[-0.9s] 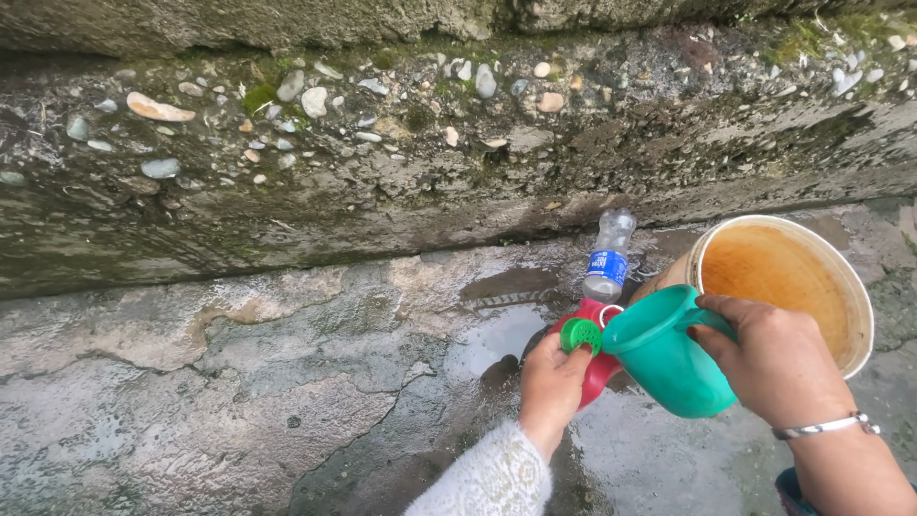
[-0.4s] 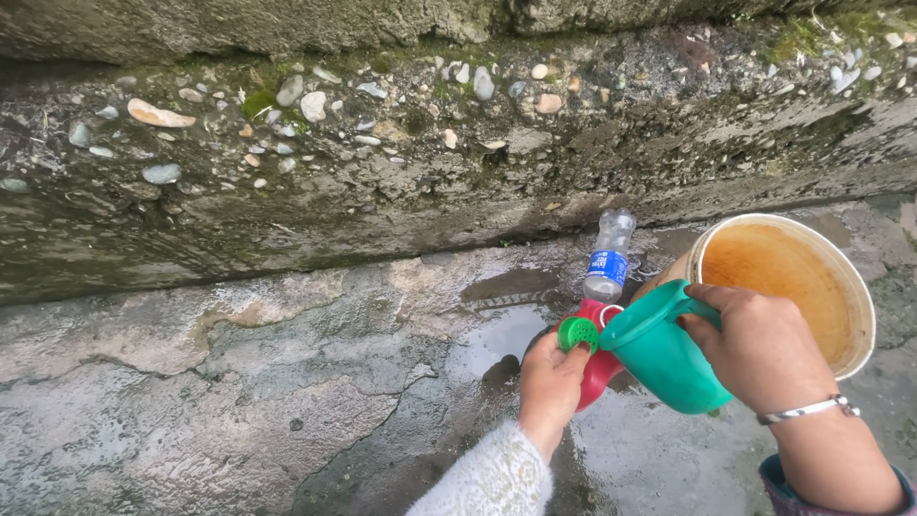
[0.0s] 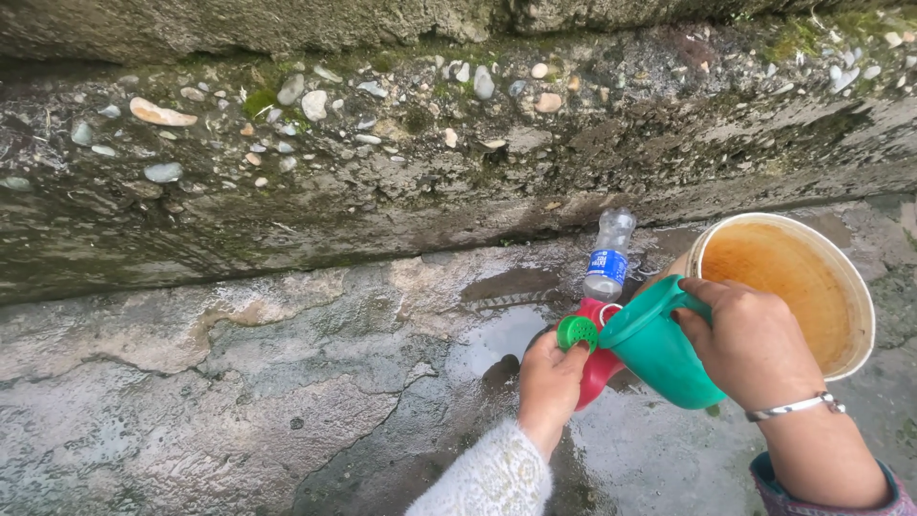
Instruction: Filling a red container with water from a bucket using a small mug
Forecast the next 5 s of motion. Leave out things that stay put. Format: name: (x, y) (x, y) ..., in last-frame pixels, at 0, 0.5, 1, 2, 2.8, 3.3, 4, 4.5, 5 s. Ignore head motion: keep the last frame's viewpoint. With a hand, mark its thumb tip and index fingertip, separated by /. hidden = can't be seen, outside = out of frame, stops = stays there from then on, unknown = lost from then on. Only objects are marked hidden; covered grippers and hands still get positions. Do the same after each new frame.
teal plastic mug: (665, 344) (660, 341) (737, 264) (701, 320) (784, 287) (688, 332) (670, 345) (664, 339) (660, 336)
green perforated cap: (577, 334) (578, 335) (601, 321) (626, 348) (610, 339) (583, 329) stops
left hand: (585, 343)/(588, 331) (585, 346)/(589, 331) (613, 338)/(613, 318) (635, 362)/(635, 349) (621, 352)/(625, 340) (592, 339)/(595, 328) (599, 348)/(604, 344) (597, 348)/(601, 339) (597, 345)/(602, 337)
right hand: (680, 315)/(685, 286) (678, 316)/(681, 282) (824, 278)/(838, 239) (716, 315)/(712, 300) (852, 304)/(864, 276) (753, 346)/(757, 312) (703, 343)/(701, 309) (689, 325)/(691, 291) (682, 322)/(683, 288)

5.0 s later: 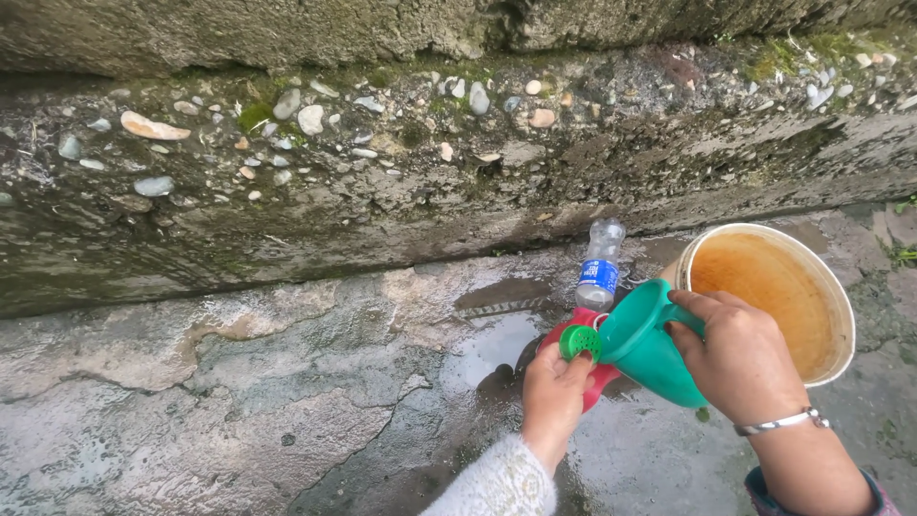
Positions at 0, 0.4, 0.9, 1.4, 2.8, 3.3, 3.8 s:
teal plastic mug: (652, 344) (651, 344) (651, 345) (649, 343) (657, 341) (681, 320) (697, 306)
left hand: (591, 355)/(595, 346) (592, 353)/(597, 345) (592, 354)/(596, 345) (591, 353)/(594, 345) (591, 355)/(594, 342) (583, 353)/(587, 343) (573, 354)/(576, 343)

